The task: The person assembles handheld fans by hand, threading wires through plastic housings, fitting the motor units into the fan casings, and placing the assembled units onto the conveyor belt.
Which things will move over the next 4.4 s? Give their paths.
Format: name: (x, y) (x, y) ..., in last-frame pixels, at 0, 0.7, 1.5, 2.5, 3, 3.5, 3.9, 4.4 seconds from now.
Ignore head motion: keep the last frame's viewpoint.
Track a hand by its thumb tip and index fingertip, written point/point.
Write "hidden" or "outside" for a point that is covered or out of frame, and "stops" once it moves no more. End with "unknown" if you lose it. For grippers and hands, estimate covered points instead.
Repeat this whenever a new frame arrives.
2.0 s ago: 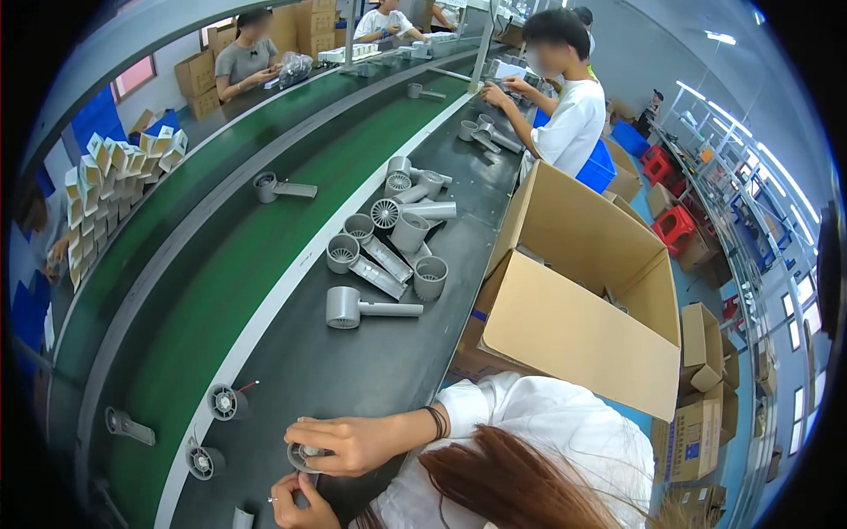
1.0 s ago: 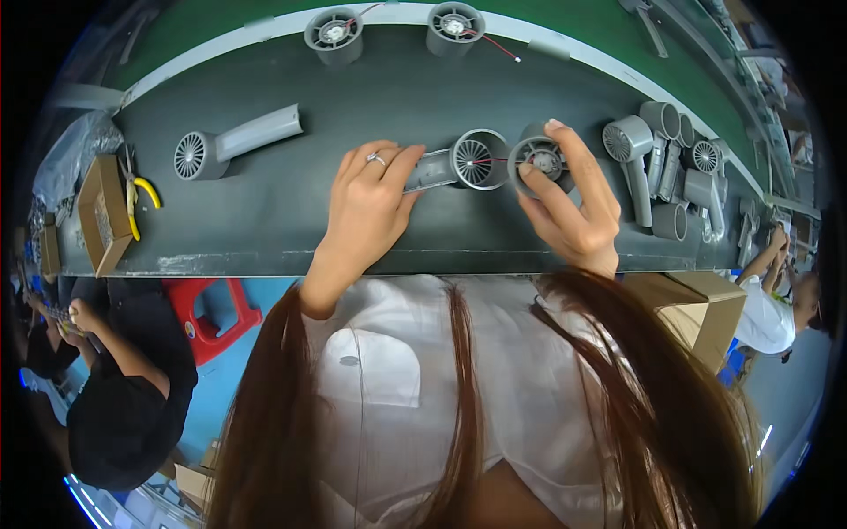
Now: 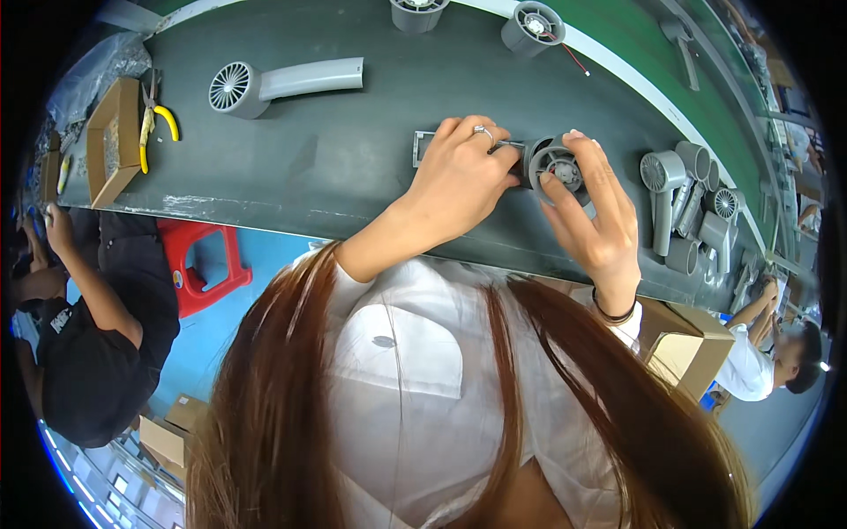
gray fan housing with handle: (519, 159) (512, 165) (503, 177) (497, 211) (494, 200) (488, 187) stops
gray cylindrical motor unit with red wire: (559, 171) (554, 156) (543, 148) (530, 247) (539, 234) (533, 211) (535, 196) (527, 191)
left hand: (507, 180)/(513, 157) (509, 166)/(498, 161) (489, 173)/(488, 166) (479, 229)/(471, 215) (482, 222)/(475, 211) (482, 214)/(473, 201) (480, 209)/(476, 196) (477, 207)/(471, 196)
right hand: (556, 198)/(556, 173) (535, 185)/(549, 155) (522, 177)/(546, 139) (511, 271)/(539, 257) (498, 265)/(542, 249) (497, 240)/(549, 229) (502, 222)/(549, 217) (494, 209)/(541, 166)

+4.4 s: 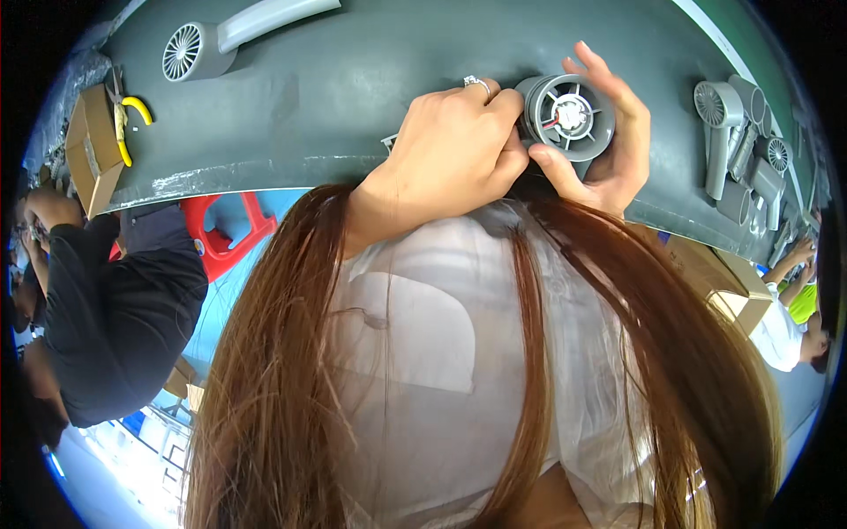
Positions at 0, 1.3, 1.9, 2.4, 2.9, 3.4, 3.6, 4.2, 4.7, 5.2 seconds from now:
gray fan housing with handle: (521, 108) (518, 130) (517, 154) (545, 176) (555, 164) (552, 158) (552, 130) (546, 108) (533, 96) (523, 99)
gray cylindrical motor unit with red wire: (572, 116) (573, 120) (578, 127) (612, 160) (622, 151) (619, 149) (617, 138) (599, 127) (575, 99) (570, 95)
left hand: (508, 135)/(498, 122) (495, 131)/(485, 124) (484, 137)/(463, 154) (515, 151)/(491, 170) (512, 155)/(497, 159) (511, 152)/(497, 157) (522, 142)/(509, 134) (519, 134)/(515, 124) (513, 125)/(505, 114) (500, 131)/(506, 117)
right hand: (531, 139)/(587, 85) (538, 136)/(585, 75) (585, 182)/(591, 73) (663, 207)/(607, 80) (657, 218)/(610, 64) (637, 191)/(619, 76) (619, 169)/(621, 75) (530, 162)/(587, 63) (532, 107)/(559, 53) (513, 122)/(561, 62)

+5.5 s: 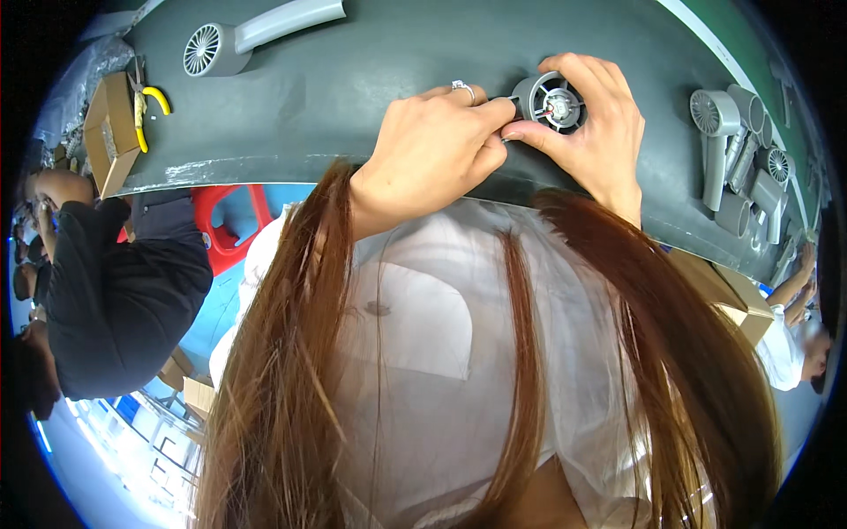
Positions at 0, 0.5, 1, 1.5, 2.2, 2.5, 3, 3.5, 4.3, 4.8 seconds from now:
gray fan housing with handle: (511, 106) (522, 125) (523, 121) (521, 123) (516, 118) (517, 120) (511, 119) (511, 121) (558, 94) outside
gray cylindrical motor unit with red wire: (557, 103) (568, 125) (583, 129) (584, 136) (568, 130) (567, 131) (562, 131) (561, 132) (640, 109) outside
left hand: (494, 136)/(493, 127) (506, 136)/(500, 125) (500, 121)/(493, 126) (493, 119)/(488, 123) (491, 113)/(487, 117) (488, 113)/(484, 114) (485, 116)/(481, 113) (483, 118)/(479, 114) (511, 112)/(506, 91) outside
right hand: (507, 128)/(550, 72) (514, 172)/(534, 81) (512, 144)/(548, 86) (513, 140)/(546, 89) (516, 137)/(546, 85) (514, 138)/(545, 87) (518, 137)/(546, 85) (518, 138)/(547, 87) (542, 127)/(587, 69) (596, 72)/(630, 43)

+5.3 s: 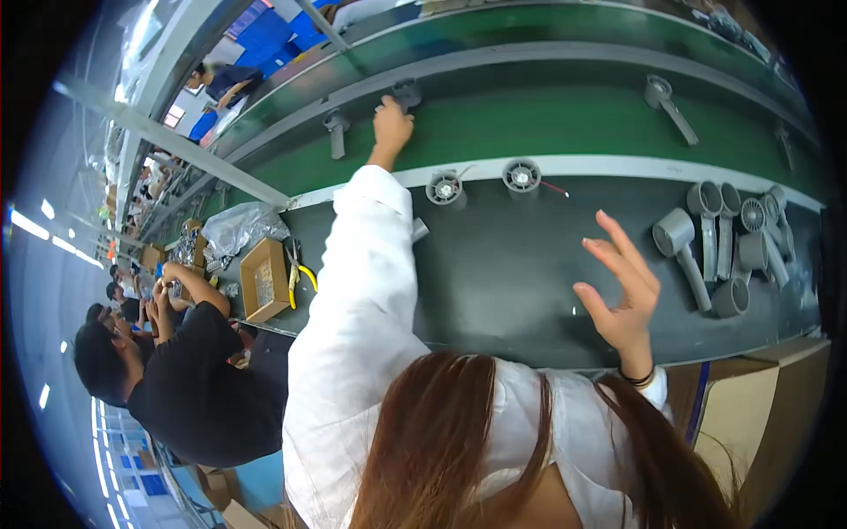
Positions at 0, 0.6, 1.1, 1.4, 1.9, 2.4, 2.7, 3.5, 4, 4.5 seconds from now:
gray fan housing with handle: (401, 98) (385, 113) (356, 143) stops
gray cylindrical motor unit with red wire: (408, 91) (392, 99) (374, 107) (361, 114) (361, 114) (361, 114) (361, 114) hidden hidden hidden
gray fan housing with handle: (420, 230) (386, 256) (445, 245) (472, 268) (493, 268) (498, 267) (517, 281) (527, 283) stops
gray cylindrical motor unit with red wire: (521, 179) (521, 179) (521, 179) (521, 179) (519, 172) (591, 222) (595, 214) (566, 288) (553, 297) (555, 305)
left hand: (411, 117)/(393, 102) (395, 253)/(391, 210) (455, 251)/(442, 217) (467, 287)/(442, 269) (474, 291)/(460, 274) (497, 286)/(497, 247) (517, 297)/(523, 266) (528, 276)/(528, 256) (508, 277)/(516, 278) (505, 278)/(513, 284)
right hand: (579, 283)/(592, 243) outside/(529, 507) outside (594, 323)/(576, 304) (521, 192)/(515, 152) (596, 235)/(585, 215) (574, 226)/(610, 210) (567, 304)/(566, 268) (548, 317)/(557, 282) (553, 331)/(541, 299)

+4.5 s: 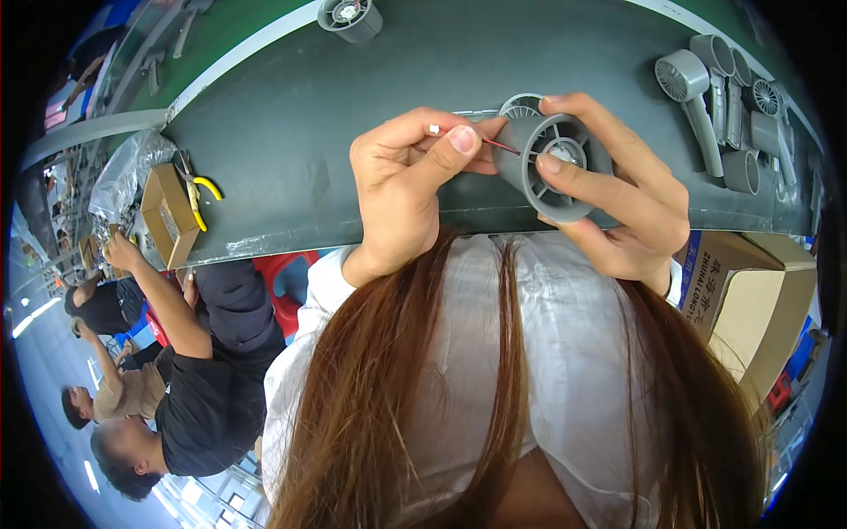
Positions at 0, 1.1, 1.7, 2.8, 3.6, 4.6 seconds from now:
gray fan housing with handle: (492, 120) (492, 120) (492, 120) (500, 131) (520, 130) (527, 129)
gray cylindrical motor unit with red wire: (556, 163) (567, 176) (580, 152) (521, 143) (531, 136) (528, 130)
left hand: (469, 123)/(482, 131) (485, 146)/(494, 153) (455, 137)/(446, 110) (489, 144)/(491, 124) (507, 142)/(501, 121) (492, 139)/(496, 126)
right hand: (555, 202)/(543, 158) (567, 222)/(565, 175) (595, 176)/(577, 143) (544, 162)/(522, 136) (566, 172)/(543, 136) (545, 155)/(532, 129)

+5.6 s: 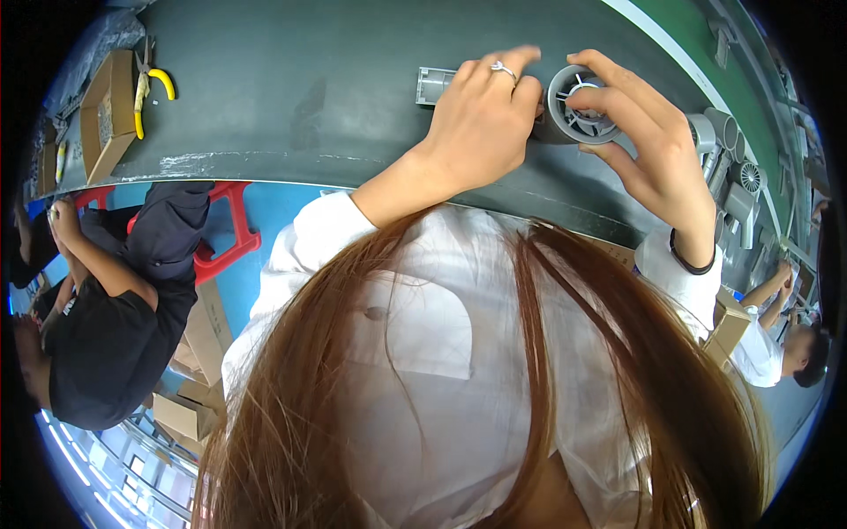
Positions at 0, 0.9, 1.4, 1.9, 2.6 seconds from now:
gray fan housing with handle: (540, 114) (532, 126) (533, 144) (517, 152) (516, 154)
gray cylindrical motor unit with red wire: (584, 104) (576, 104) (576, 127) (544, 200) (555, 196)
left hand: (526, 105)/(527, 95) (515, 120)/(511, 111) (508, 132)/(504, 125) (497, 169)/(495, 156) (504, 181)/(497, 166)
right hand: (597, 144)/(587, 101) (571, 146)/(595, 107) (560, 168)/(600, 129) (542, 177)/(551, 163) (552, 174)/(568, 157)

